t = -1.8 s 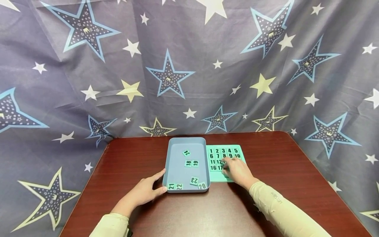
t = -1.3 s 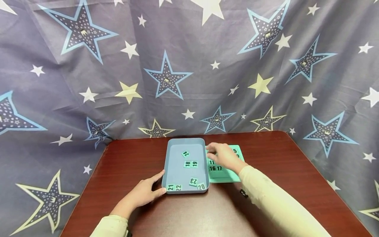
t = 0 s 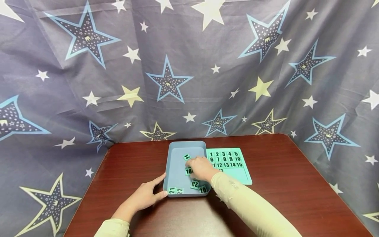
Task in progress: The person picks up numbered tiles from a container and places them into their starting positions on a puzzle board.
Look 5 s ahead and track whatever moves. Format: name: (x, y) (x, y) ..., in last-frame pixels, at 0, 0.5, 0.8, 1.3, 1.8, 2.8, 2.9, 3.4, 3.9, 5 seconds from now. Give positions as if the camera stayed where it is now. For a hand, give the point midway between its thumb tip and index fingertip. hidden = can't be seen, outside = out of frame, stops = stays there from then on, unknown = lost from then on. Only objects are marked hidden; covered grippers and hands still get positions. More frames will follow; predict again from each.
green number 18 tile: (189, 171) (189, 170) (188, 170) (213, 163) (234, 170) (228, 170) stops
right hand: (183, 171) (185, 169) (184, 167) (209, 159) (230, 166) (224, 167) (224, 168) (224, 169) (226, 168) (192, 166)

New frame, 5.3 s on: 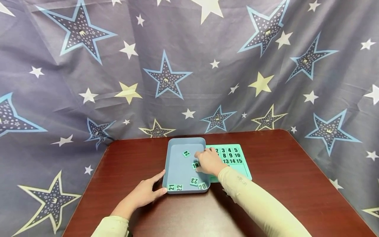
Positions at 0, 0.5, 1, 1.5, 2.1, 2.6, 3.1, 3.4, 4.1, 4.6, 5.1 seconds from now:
green number 19 tile: (196, 165) (196, 166) (204, 158) (233, 156) (236, 167) stops
green number 20 tile: (203, 186) (203, 186) (203, 186) (203, 186) (203, 186) (203, 186) (203, 186) (203, 186) (202, 186) (197, 170) (197, 170)
right hand: (191, 164) (190, 163) (198, 155) (228, 153) (231, 165) (229, 164) (230, 162) (228, 162) (193, 179) (189, 169) (191, 170)

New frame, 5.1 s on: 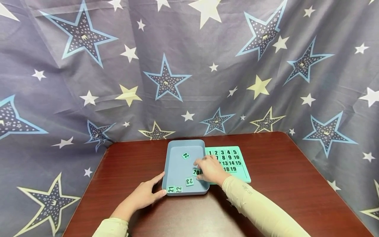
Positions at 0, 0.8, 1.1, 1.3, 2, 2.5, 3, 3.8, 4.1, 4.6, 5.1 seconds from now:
green number 20 tile: (196, 172) (212, 159) (245, 157) (252, 161) (241, 169) stops
green number 21 tile: (171, 190) (171, 190) (171, 190) (171, 190) (171, 190) (171, 190) (171, 190) (171, 190) (171, 190) (172, 183) (178, 173)
right hand: (190, 171) (207, 155) (239, 153) (246, 157) (235, 164) (234, 164) (233, 164) (204, 165) (170, 182) (167, 181) (174, 173)

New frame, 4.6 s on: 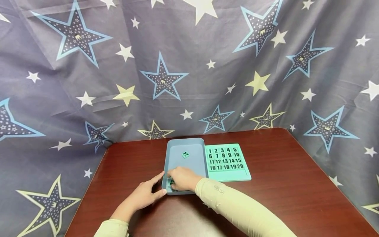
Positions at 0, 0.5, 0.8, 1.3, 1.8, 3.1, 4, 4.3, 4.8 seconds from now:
green number 21 tile: (171, 182) (177, 172) (177, 173) (178, 174) (178, 169) (214, 174) stops
right hand: (166, 180) (173, 172) (173, 173) (173, 173) (174, 164) (209, 168) (211, 166) (210, 161) (189, 168)

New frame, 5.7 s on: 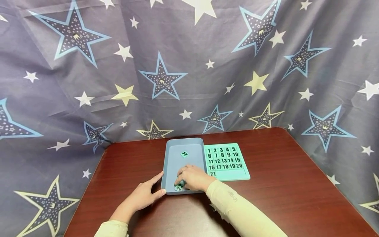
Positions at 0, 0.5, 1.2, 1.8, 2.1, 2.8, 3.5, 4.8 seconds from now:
green number 22 tile: (179, 187) (181, 180) (187, 171) (231, 166) (225, 173) (220, 174) stops
right hand: (174, 186) (176, 177) (182, 167) (225, 162) (220, 167) (214, 169) (214, 170) (181, 177)

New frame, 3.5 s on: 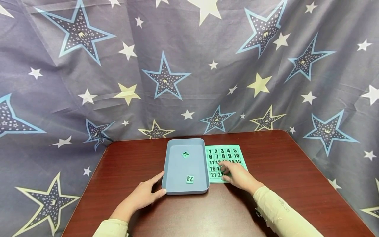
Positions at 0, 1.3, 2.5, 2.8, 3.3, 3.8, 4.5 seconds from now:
right hand: (215, 170) (181, 177) (182, 180) (182, 179) stops

